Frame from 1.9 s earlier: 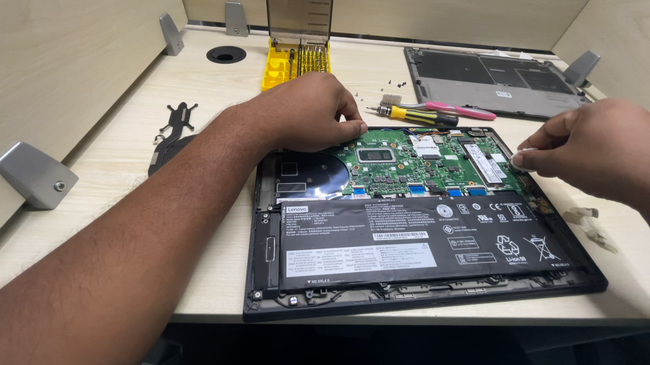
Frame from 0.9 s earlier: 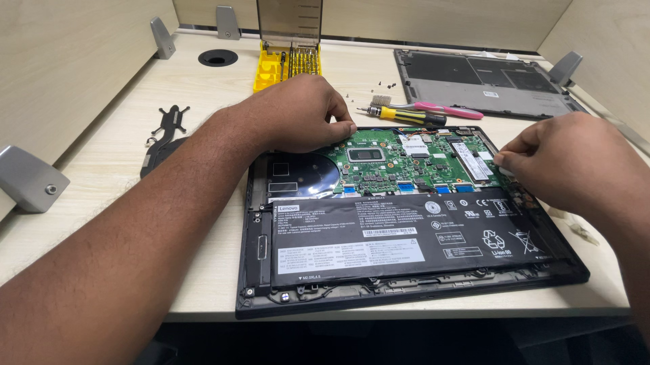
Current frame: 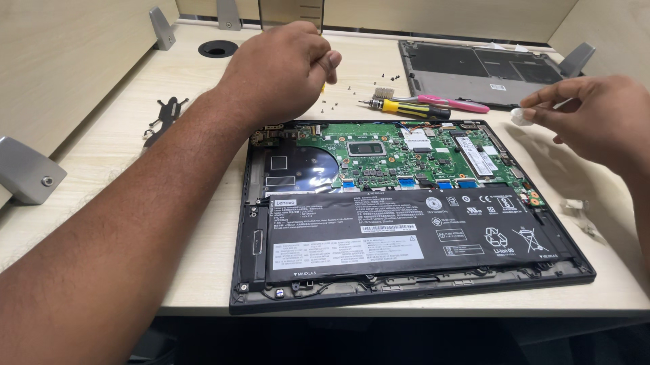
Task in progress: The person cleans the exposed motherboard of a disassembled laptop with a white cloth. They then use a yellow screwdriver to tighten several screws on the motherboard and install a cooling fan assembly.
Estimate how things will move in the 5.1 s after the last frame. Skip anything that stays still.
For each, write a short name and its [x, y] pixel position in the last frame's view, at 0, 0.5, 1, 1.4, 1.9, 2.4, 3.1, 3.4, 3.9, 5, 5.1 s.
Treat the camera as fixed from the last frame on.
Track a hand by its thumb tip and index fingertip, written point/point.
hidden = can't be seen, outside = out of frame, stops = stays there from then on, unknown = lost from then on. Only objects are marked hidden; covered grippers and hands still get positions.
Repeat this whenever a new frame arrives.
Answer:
yellow and black screwdriver: [407, 108] [407, 108] [407, 108] [394, 103] [433, 48] [497, 65] [482, 50] [460, 48] [451, 41] hidden hidden
left hand: [335, 57]/[321, 81] [324, 71]/[341, 75] [274, 33]/[294, 12] [291, 57]/[299, 54] [318, 103]/[311, 92] [315, 95]/[308, 89] [318, 99]/[318, 91] [319, 108]/[319, 101] [343, 63]/[337, 68] [365, 46]/[366, 63] [364, 48]/[366, 63]
right hand: [524, 116]/[530, 110] [562, 92]/[561, 90] [461, 89]/[460, 78] [422, 116]/[424, 101] [464, 21]/[460, 45] [512, 6]/[505, 52] [482, 11]/[472, 54] [470, 18]/[464, 34] [474, 18]/[460, 27] [476, 39]/[458, 60] [476, 39]/[458, 60]

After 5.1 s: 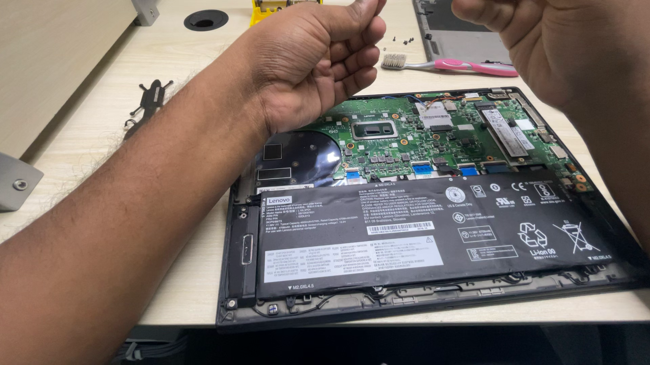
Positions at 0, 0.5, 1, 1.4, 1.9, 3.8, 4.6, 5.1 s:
yellow and black screwdriver: hidden hidden [407, 3] outside outside hidden hidden [456, 19]
tiny metal screw: hidden hidden hidden [404, 25] [421, 26] hidden hidden [410, 82]
left hand: [375, 3]/[377, 25] [380, 6]/[379, 27] [387, 23]/[383, 43] [402, 28]/[400, 50] [421, 29]/[409, 53] unknown

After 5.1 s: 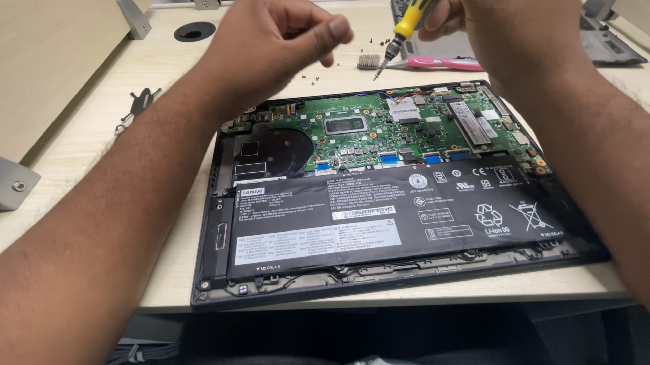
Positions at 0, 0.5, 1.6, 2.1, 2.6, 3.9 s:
yellow and black screwdriver: [411, 18] [422, 12] [417, 17] [414, 22] [363, 40] [328, 59]
tiny metal screw: [375, 79] [381, 64] hidden hidden hidden hidden
left hand: [335, 33]/[334, 39] [377, 74]/[369, 73] [307, 65]/[307, 59] [287, 81]/[293, 84] [311, 73]/[309, 67] [322, 75]/[326, 66]
right hand: outside/[430, 3] outside outside outside/[440, 4] [384, 0]/[384, 28] [321, 25]/[333, 26]

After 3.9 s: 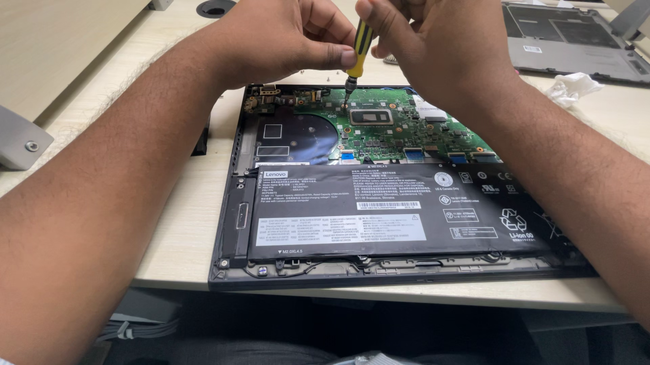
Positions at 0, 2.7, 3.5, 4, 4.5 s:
left hand: [351, 59]/[355, 52] [375, 64]/[358, 46] [373, 69]/[369, 40] [371, 82]/[343, 51] [381, 62]/[384, 24]

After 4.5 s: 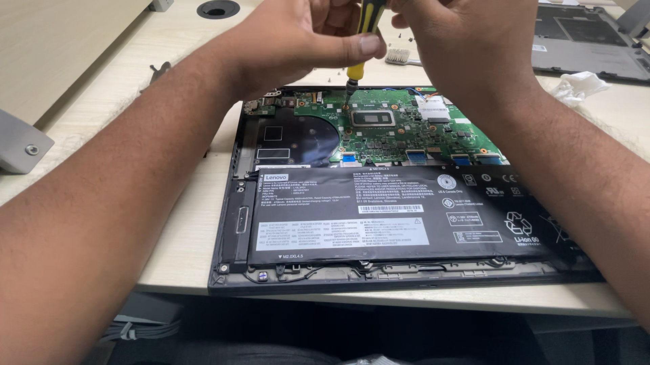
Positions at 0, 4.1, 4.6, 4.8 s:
yellow and black screwdriver: [364, 35] hidden [396, 46] [390, 49]
left hand: [382, 63]/[384, 25] [298, 82]/[299, 67] [353, 60]/[348, 65] [365, 74]/[369, 61]

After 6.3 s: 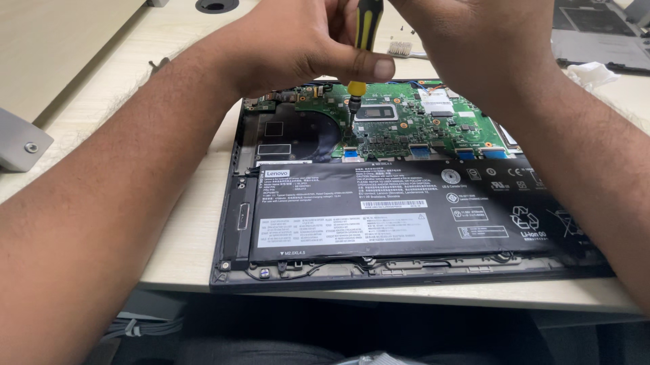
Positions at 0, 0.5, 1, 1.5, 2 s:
left hand: [384, 82]/[355, 60] [379, 78]/[371, 49] [380, 83]/[393, 32] [387, 80]/[384, 34] [379, 69]/[383, 35]

